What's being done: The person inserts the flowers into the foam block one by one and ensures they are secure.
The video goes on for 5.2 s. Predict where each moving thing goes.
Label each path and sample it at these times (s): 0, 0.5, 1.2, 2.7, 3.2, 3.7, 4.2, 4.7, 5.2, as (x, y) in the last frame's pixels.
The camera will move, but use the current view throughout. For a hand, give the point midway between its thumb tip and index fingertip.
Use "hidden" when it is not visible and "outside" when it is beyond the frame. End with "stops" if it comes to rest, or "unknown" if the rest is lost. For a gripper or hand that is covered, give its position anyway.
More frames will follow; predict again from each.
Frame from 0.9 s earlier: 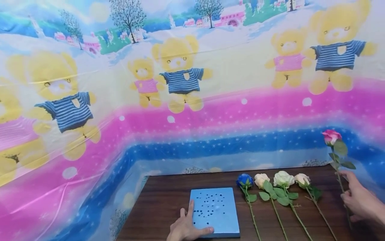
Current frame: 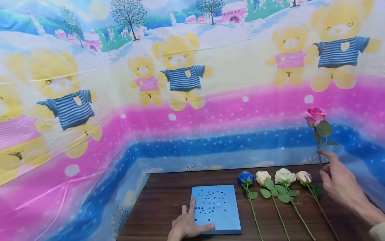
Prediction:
pink rose: (319, 147) (301, 142) (275, 140) (234, 145) (219, 150) (208, 155) (203, 157) (203, 159) (202, 161)
right hand: (309, 158) (293, 153) (268, 150) (227, 155) (211, 160) (201, 165) (194, 165) (195, 168) (195, 171)

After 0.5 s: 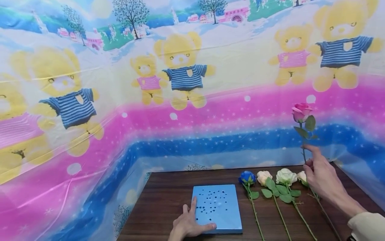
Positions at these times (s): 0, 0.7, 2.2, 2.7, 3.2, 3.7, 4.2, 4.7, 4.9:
pink rose: (303, 142) (277, 140) (236, 144) (221, 150) (209, 154) (204, 156) (204, 159) stops
right hand: (295, 153) (270, 150) (228, 155) (212, 160) (202, 164) (196, 165) (196, 168) stops

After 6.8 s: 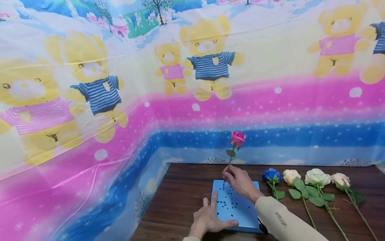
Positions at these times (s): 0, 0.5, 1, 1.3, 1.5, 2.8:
right hand: (219, 171) (218, 174) (216, 171) (216, 170) (218, 168) (303, 160)

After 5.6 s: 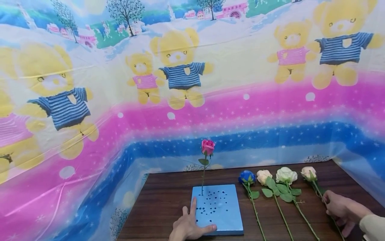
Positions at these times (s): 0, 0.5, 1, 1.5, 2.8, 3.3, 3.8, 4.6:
peach rose with dark leaves: hidden hidden (314, 176) (300, 165) (283, 161) (268, 158) (255, 157) (232, 159)

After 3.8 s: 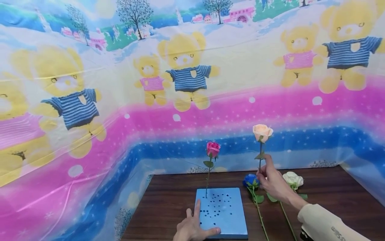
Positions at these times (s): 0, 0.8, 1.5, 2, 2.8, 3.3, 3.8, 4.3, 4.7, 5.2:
peach rose with dark leaves: (260, 161) (237, 162) (226, 165) (224, 165) (222, 165) (220, 166) stops
right hand: (250, 163) (228, 166) (217, 169) (216, 170) (212, 169) (210, 172) (209, 174) (213, 172) (220, 168) (240, 161)

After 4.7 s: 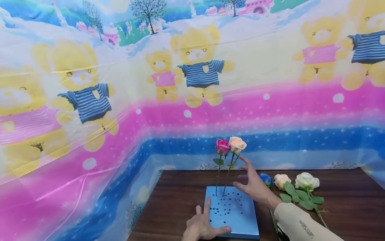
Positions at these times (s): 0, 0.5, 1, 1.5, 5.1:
white rose: (315, 208) (315, 208) (315, 208) (315, 208) (323, 210)
right hand: (231, 166) (252, 160) (281, 163) (307, 166) (316, 216)

